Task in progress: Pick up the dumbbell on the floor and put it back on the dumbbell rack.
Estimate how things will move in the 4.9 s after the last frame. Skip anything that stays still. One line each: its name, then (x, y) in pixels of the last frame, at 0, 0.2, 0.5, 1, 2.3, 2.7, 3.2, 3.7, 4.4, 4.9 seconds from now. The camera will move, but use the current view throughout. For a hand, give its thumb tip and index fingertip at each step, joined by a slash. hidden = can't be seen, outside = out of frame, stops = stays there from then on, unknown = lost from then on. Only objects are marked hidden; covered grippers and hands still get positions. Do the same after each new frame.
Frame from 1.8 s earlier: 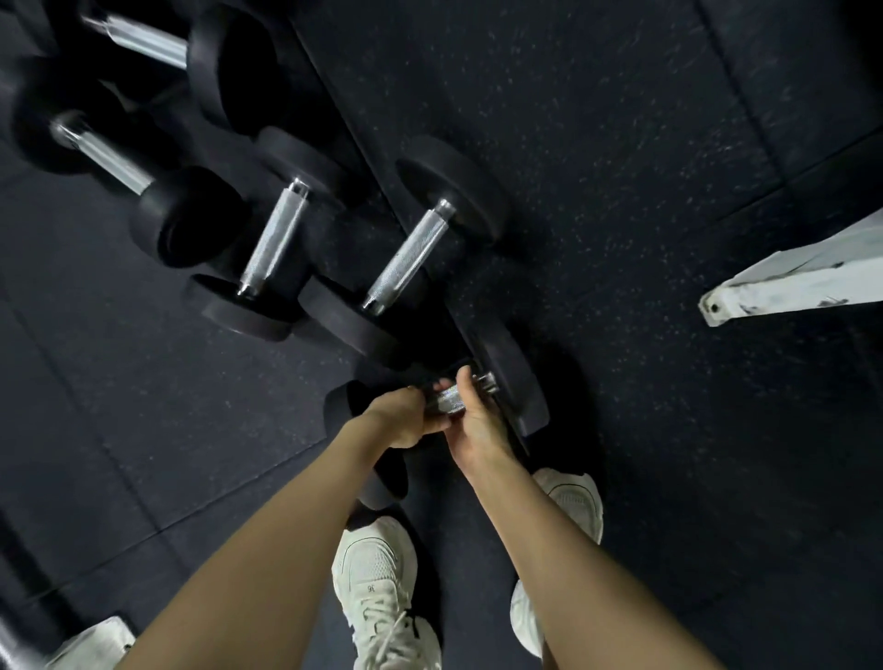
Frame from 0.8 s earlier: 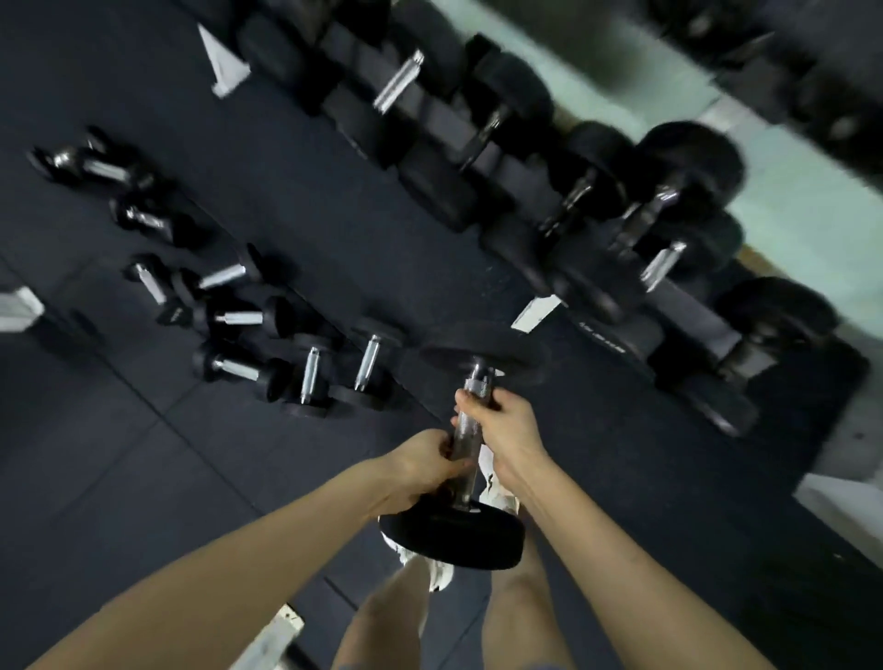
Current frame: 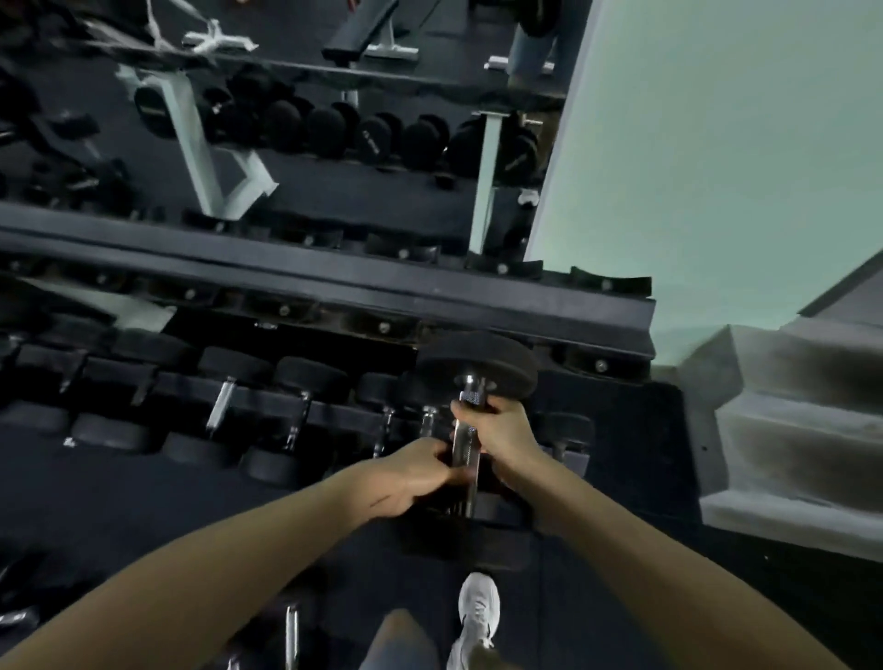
large black dumbbell with chrome handle: (466, 445) (492, 387) (524, 354) (610, 315) (623, 318) (629, 310) stops
left hand: (480, 473)/(480, 470) (500, 411)/(500, 409) (522, 363)/(520, 362) (618, 325)/(605, 330) (632, 323)/(622, 324) (584, 295)/(566, 296) (317, 449)/(322, 447) outside (257, 648)/(254, 650) (297, 637)/(287, 652)
right hand: (449, 409)/(452, 406) (482, 356)/(486, 349) (520, 326)/(527, 322) (601, 291)/(608, 286) (613, 290)/(614, 287) (634, 279)/(642, 278) (400, 420)/(405, 415) (222, 632)/(230, 628) (283, 619)/(305, 611) (284, 617)/(286, 621)

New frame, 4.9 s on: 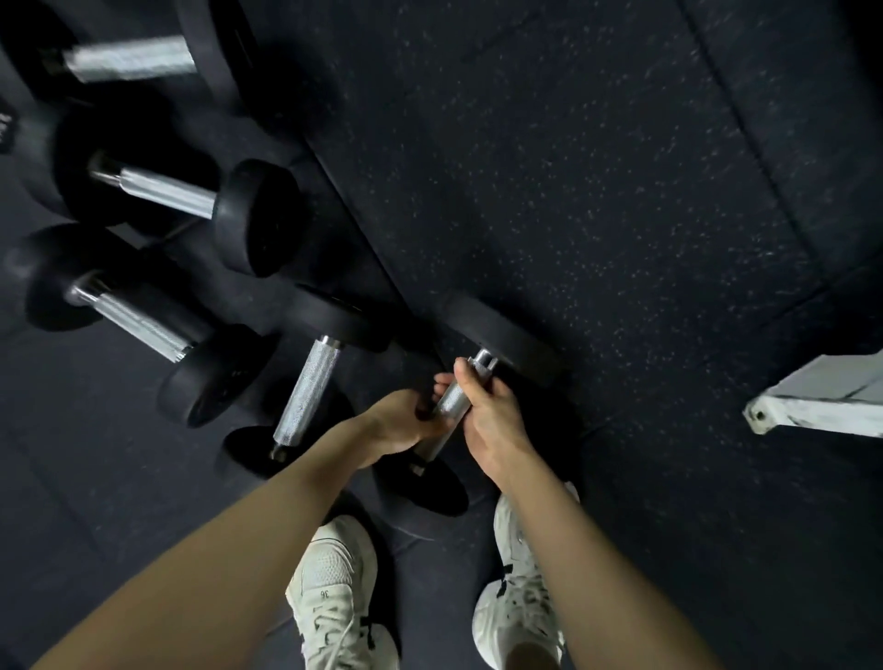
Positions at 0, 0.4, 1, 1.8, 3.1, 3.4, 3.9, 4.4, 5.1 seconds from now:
large black dumbbell with chrome handle: (451, 412) (478, 463) hidden hidden hidden hidden hidden hidden hidden
left hand: (453, 418)/(428, 432) (484, 481)/(459, 504) unknown
right hand: (453, 365)/(449, 369) (476, 400)/(475, 410) unknown

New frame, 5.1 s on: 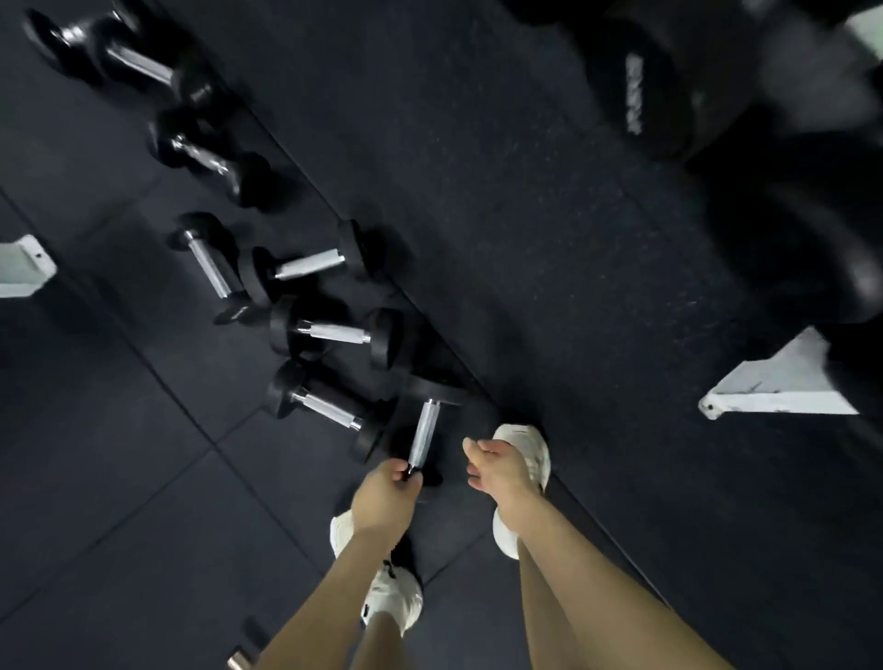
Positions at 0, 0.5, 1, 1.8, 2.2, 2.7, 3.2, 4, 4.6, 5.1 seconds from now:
black dumbbell with chrome handle: (424, 435) (424, 435) (433, 452) hidden hidden hidden hidden hidden hidden hidden
left hand: (418, 472)/(405, 461) (424, 441)/(410, 431) (435, 467)/(430, 462) unknown
right hand: (460, 442)/(471, 444) (410, 410)/(415, 414) (423, 424)/(425, 424) unknown

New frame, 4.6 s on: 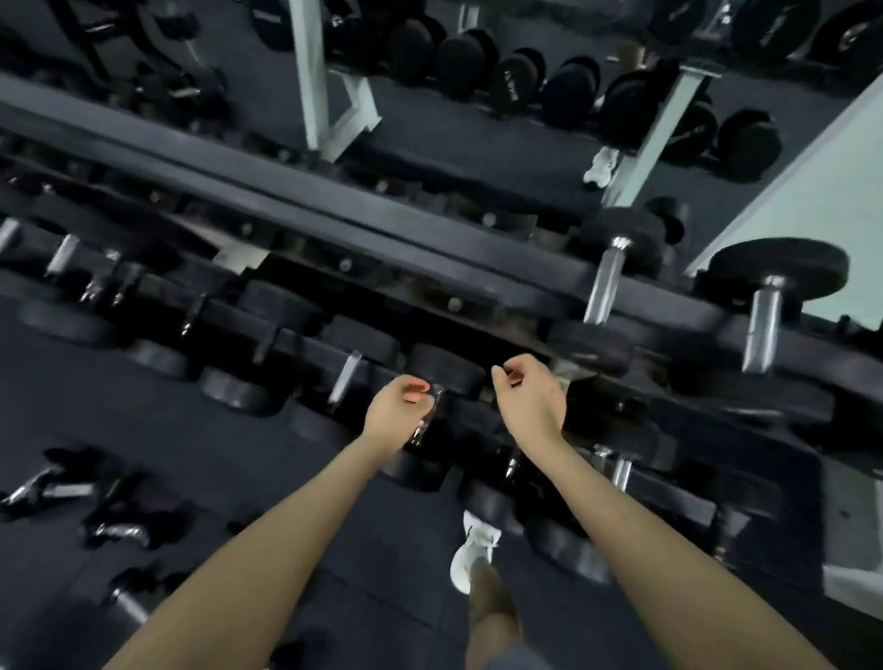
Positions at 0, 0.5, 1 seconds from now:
left hand: (430, 402)/(429, 391) outside outside
right hand: (497, 364)/(505, 365) (257, 658)/(275, 664) outside

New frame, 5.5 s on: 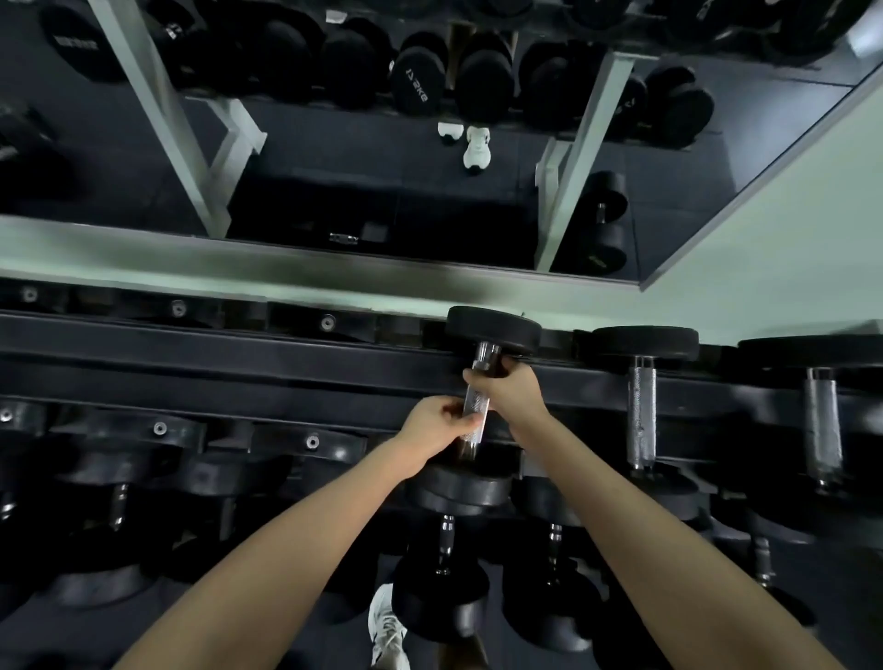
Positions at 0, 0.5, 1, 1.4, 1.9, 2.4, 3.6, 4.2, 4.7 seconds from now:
left hand: (479, 415)/(475, 411) (409, 474)/(400, 457) outside outside outside outside outside outside outside
right hand: (464, 375)/(474, 365) (454, 450)/(481, 432) outside outside outside outside outside outside outside

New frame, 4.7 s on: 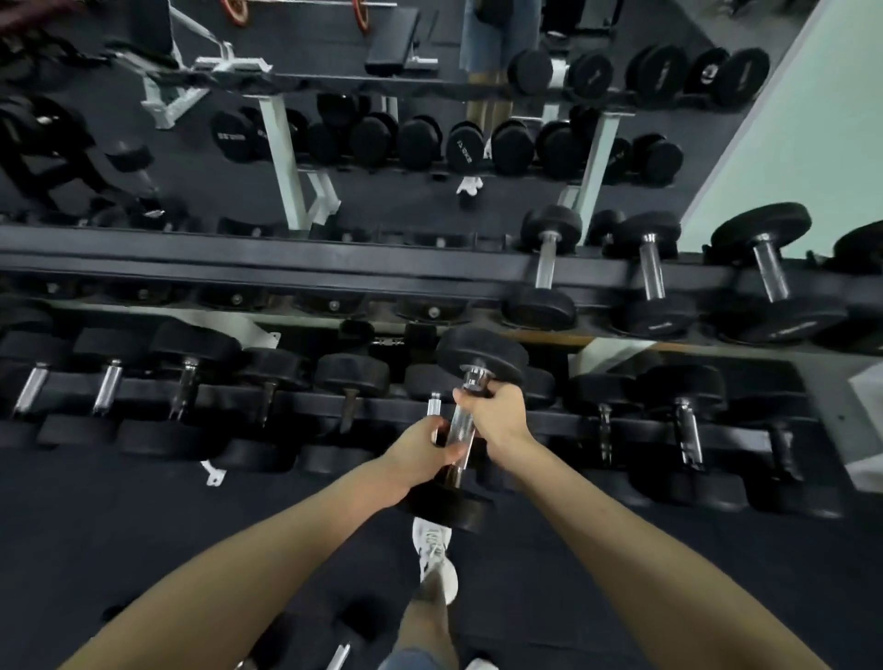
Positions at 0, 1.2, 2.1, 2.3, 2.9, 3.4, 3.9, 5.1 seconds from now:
black dumbbell with thick round heads: (462, 428) (436, 276) (445, 273) (442, 271) (442, 271) (442, 271) hidden hidden
black dumbbell with thin round heads: (339, 655) (339, 655) (339, 655) (339, 655) (339, 655) (339, 655) (339, 655) outside
left hand: (466, 443)/(454, 435) (436, 260)/(424, 259) (439, 265)/(424, 261) (422, 264)/(408, 260) (336, 484)/(332, 462) outside outside outside
right hand: (450, 392)/(457, 391) (427, 241)/(431, 242) (442, 243)/(463, 243) (446, 247)/(466, 241) (404, 462)/(418, 452) outside/(349, 668) outside (319, 650)/(321, 653)

